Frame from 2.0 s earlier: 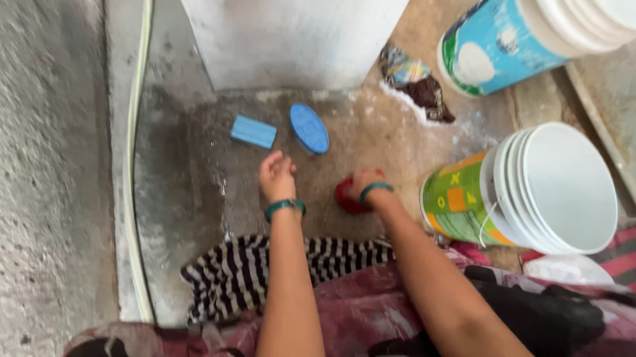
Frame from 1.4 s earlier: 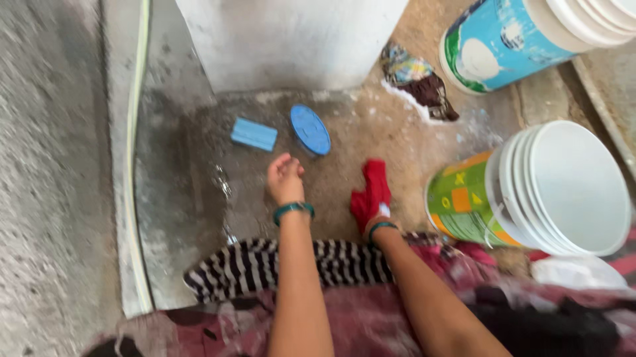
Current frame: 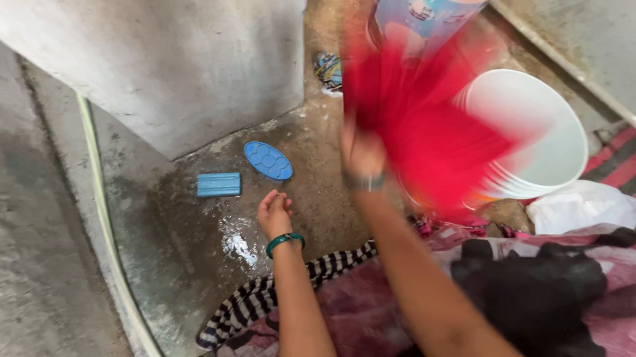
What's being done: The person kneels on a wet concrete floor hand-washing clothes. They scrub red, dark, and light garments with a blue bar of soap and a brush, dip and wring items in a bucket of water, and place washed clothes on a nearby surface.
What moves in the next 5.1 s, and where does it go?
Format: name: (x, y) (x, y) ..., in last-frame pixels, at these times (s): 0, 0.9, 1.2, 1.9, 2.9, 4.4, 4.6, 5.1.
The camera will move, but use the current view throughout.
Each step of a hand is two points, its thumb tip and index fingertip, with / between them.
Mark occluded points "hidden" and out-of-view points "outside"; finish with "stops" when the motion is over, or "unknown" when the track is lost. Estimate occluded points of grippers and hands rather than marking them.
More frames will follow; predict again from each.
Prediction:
red garment: (427, 124) (358, 201) (269, 83) (305, 142) outside (544, 94) (516, 137) (479, 153)
left hand: (280, 194)/(275, 190) (279, 191)/(274, 190) (281, 194)/(276, 191) (289, 191)/(281, 188) (291, 191)/(287, 189) (362, 149)/(358, 144) (417, 122)/(413, 108) (460, 119)/(460, 116)
right hand: (352, 147)/(353, 129) (346, 232)/(355, 226) (325, 95)/(339, 83) (315, 122)/(327, 116) (377, 52)/(389, 49) (614, 75)/(571, 56) (579, 139)/(542, 88) (418, 158)/(422, 148)

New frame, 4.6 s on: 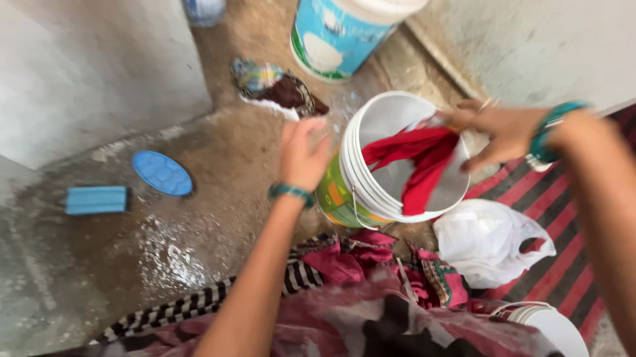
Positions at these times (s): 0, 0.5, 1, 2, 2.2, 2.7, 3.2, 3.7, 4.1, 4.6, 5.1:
red garment: (417, 159) (396, 169) (389, 166) (400, 169) (393, 169) (380, 169) (397, 150) (276, 98) (254, 176) (258, 184) (257, 194)
white bucket with green and orange label: (396, 164) (409, 163) (408, 162) (407, 167) (406, 168) (409, 167) (410, 167) (399, 180) stops
left hand: (326, 138)/(321, 124) (371, 137)/(372, 134) (371, 131)/(373, 125) (358, 133)/(362, 125) (353, 135)/(359, 127) (360, 131)/(363, 128) (362, 130)/(369, 116) (246, 101)/(262, 95) (241, 161)/(221, 153) (252, 175)/(250, 173) (244, 188)/(245, 188)
right hand: (468, 164)/(440, 112) (340, 172)/(346, 162) (414, 159)/(407, 140) (417, 160)/(417, 145) (355, 213)/(337, 196) (382, 184)/(369, 163) (400, 145)/(401, 134) (325, 120)/(324, 90) (256, 142)/(269, 130) (251, 169)/(253, 169) (260, 182)/(261, 174)

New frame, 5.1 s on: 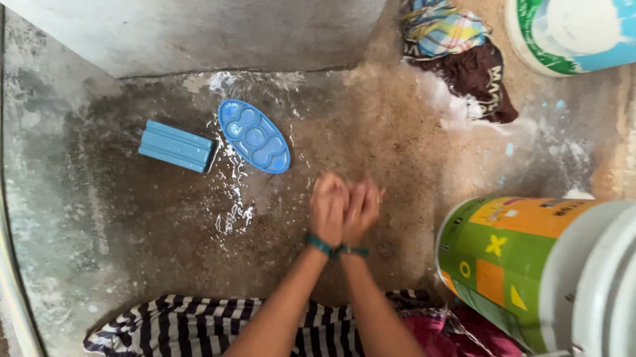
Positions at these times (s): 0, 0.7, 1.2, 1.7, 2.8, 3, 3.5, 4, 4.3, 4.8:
red garment: (356, 188) (348, 205) (268, 122) hidden hidden hidden hidden hidden hidden hidden
left hand: (346, 180)/(345, 176) (352, 149)/(344, 161) outside outside (212, 254)/(123, 91) (259, 251)/(201, 107) (400, 240)/(388, 166) (477, 291)/(483, 243) (449, 261)/(454, 220) (452, 273)/(459, 226)
right hand: (365, 173)/(366, 158) (354, 146)/(351, 159) (281, 67)/(245, 57) unknown

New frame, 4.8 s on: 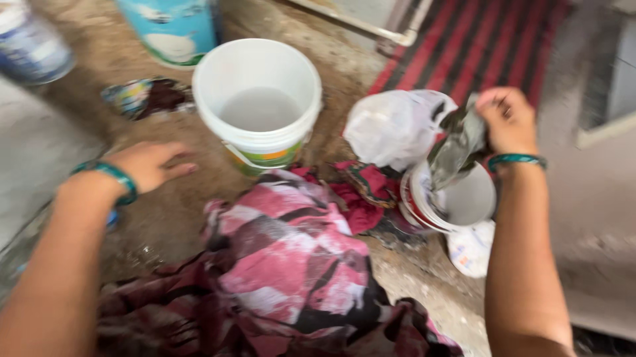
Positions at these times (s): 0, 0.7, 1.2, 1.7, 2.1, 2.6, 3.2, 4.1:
dark grey underwear: (457, 147) (260, 104) (225, 88) (157, 59) (78, 123) (51, 115) (29, 176) outside
left hand: (190, 169)/(189, 152) (132, 188)/(117, 176) (156, 198)/(140, 179) (111, 115)/(130, 127) (30, 106)/(80, 105) (11, 96)/(57, 110) outside outside
right hand: (477, 107)/(481, 102) (275, 123)/(253, 101) (292, 143)/(292, 137) (160, 33)/(150, 35) (46, 96)/(60, 108) outside/(35, 95) (80, 135)/(77, 129) (45, 79)/(41, 96)

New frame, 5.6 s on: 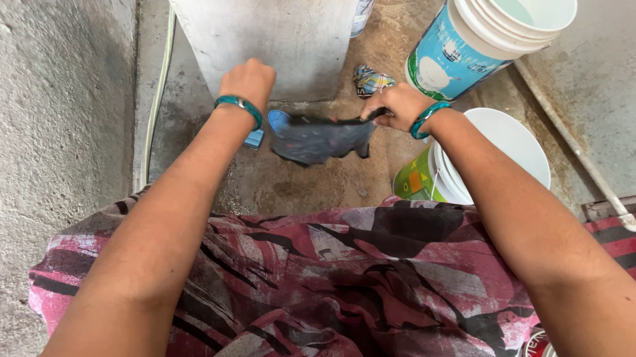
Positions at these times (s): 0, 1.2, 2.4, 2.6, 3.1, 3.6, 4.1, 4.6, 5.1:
dark grey underwear: (320, 140) (341, 136) (333, 172) (334, 174) (345, 172) (358, 177) (340, 174) (339, 173) (345, 178)
blue soap bar: (253, 139) (253, 139) (253, 139) (253, 139) (234, 128) (317, 129) (328, 155) (335, 180) (236, 142)
left hand: (261, 88)/(262, 83) (302, 124)/(303, 103) (304, 195)/(304, 189) (292, 193)/(292, 190) (331, 199)/(322, 179) (328, 207)/(312, 170) (323, 209)/(304, 162) (325, 212)/(305, 163) (321, 187)/(310, 163)
right hand: (378, 125)/(364, 116) (395, 129)/(390, 120) (360, 214)/(351, 209) (344, 195)/(344, 193) (241, 157)/(230, 135) (320, 159)/(320, 140) (332, 182)/(326, 171) (345, 193)/(333, 181) (244, 164)/(225, 151)

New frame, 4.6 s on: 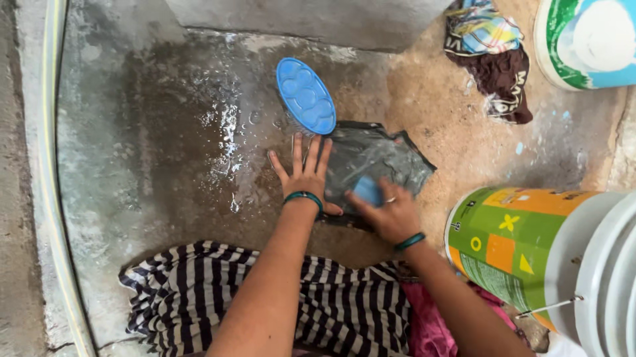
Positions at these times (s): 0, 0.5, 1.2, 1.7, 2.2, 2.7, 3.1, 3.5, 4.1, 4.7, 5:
dark grey underwear: (373, 167) (378, 172) (374, 171) (370, 170) (359, 172) (366, 172) (363, 173) (363, 170) (367, 171) (361, 171) (361, 171)
blue soap bar: (368, 192) (217, 107) (224, 112) stops
blue oval scrub brush: (306, 96) (306, 96) (369, 183) (437, 150) (397, 123) (436, 144) (405, 107) (400, 170) (449, 123) (398, 167) (422, 132)
left hand: (340, 216)/(326, 138) (340, 174)/(332, 138) (341, 217)/(327, 139) (334, 216)/(324, 138) (329, 218)/(323, 139) (330, 220)/(322, 141) stops
right hand: (373, 194)/(362, 178) (232, 131)/(201, 109) (371, 184)/(387, 152) (405, 172)/(415, 142) (375, 142)/(384, 114) (399, 168)/(412, 142) (382, 129)/(394, 100) (386, 189)/(392, 161) (420, 137)/(444, 110) (393, 176)/(416, 156) (400, 153)/(414, 126)

